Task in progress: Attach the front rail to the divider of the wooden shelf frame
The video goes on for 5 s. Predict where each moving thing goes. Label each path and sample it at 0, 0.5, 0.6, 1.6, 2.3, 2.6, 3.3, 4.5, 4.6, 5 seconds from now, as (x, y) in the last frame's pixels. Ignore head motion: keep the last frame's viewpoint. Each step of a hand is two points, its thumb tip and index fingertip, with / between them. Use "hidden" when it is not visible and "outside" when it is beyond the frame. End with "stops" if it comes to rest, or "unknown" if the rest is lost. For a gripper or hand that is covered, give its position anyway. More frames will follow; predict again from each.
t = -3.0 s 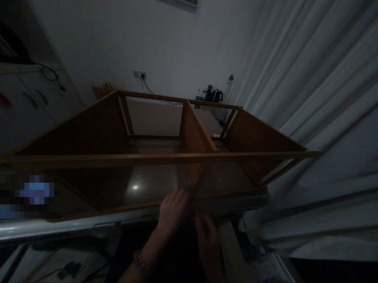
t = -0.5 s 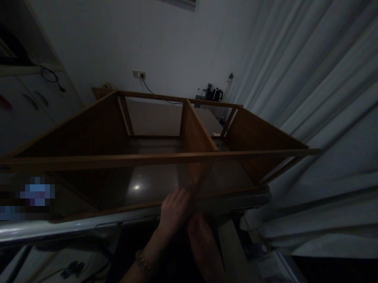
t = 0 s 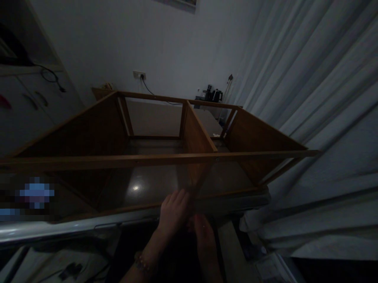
right hand: (197, 217)/(191, 223) (196, 218)/(192, 226) (195, 218)/(192, 225) (200, 216)/(195, 215) (203, 216)/(203, 210) (202, 217)/(197, 233) (195, 220)/(190, 210) (197, 221)/(196, 211) stops

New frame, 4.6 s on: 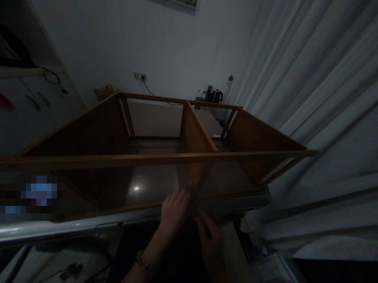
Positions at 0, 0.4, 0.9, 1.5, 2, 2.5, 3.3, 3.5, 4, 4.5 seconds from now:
small metal hex key: (197, 211) (197, 207) (195, 209) (193, 207) (192, 214) (192, 216) (196, 210) (195, 212) (198, 212) (200, 218)
right hand: (199, 221)/(198, 210) (202, 219)/(196, 209) (204, 216)/(193, 217) (195, 217)/(191, 208) (198, 221)/(192, 216) (196, 222)/(191, 219) (201, 224)/(195, 214) (203, 224)/(194, 214) (205, 221)/(200, 215) (203, 227)/(202, 222)

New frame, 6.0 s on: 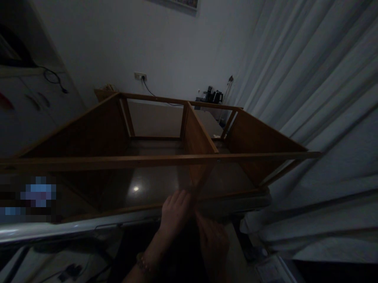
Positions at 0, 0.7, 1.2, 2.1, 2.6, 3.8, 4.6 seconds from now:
small metal hex key: (196, 209) (193, 218) (194, 212) (196, 212) (195, 215) (199, 212) (197, 213)
right hand: (202, 225)/(195, 215) (197, 223)/(193, 220) (199, 225)/(194, 216) (206, 218)/(197, 219) (197, 218)/(193, 222) (202, 222)/(199, 212) (203, 216)/(196, 227)

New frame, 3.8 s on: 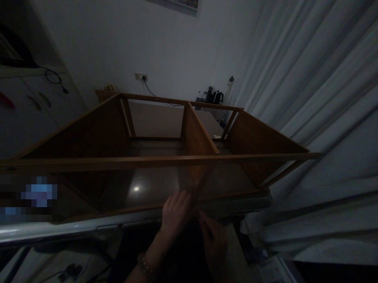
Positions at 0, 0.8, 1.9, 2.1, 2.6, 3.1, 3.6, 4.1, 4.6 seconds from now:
small metal hex key: (199, 213) (197, 214) (194, 215) (194, 215) (194, 220) (195, 218) (196, 218) (197, 213) (194, 218)
right hand: (202, 223)/(200, 213) (203, 217)/(196, 227) (197, 223)/(198, 219) (197, 223)/(202, 215) (199, 227)/(198, 221) (201, 228)/(195, 221) (201, 228)/(196, 221) (201, 225)/(201, 214) (198, 227)/(195, 223)

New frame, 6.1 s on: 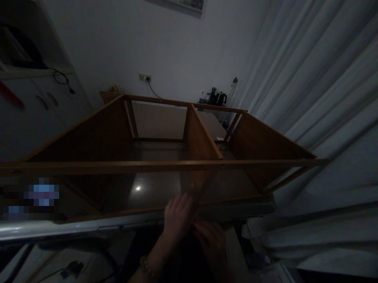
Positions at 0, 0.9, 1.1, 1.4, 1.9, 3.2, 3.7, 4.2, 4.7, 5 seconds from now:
small metal hex key: (196, 222) (199, 213) (201, 211) (199, 212) (195, 219) (194, 220) (196, 222) (196, 219) (199, 214) (197, 218)
right hand: (199, 231)/(195, 226) (202, 222)/(200, 215) (210, 220)/(209, 211) (206, 221)/(204, 213) (205, 229)/(196, 222) (201, 231)/(193, 222) (197, 232)/(195, 226) (199, 226)/(196, 221) (205, 226)/(204, 214) (205, 229)/(198, 222)

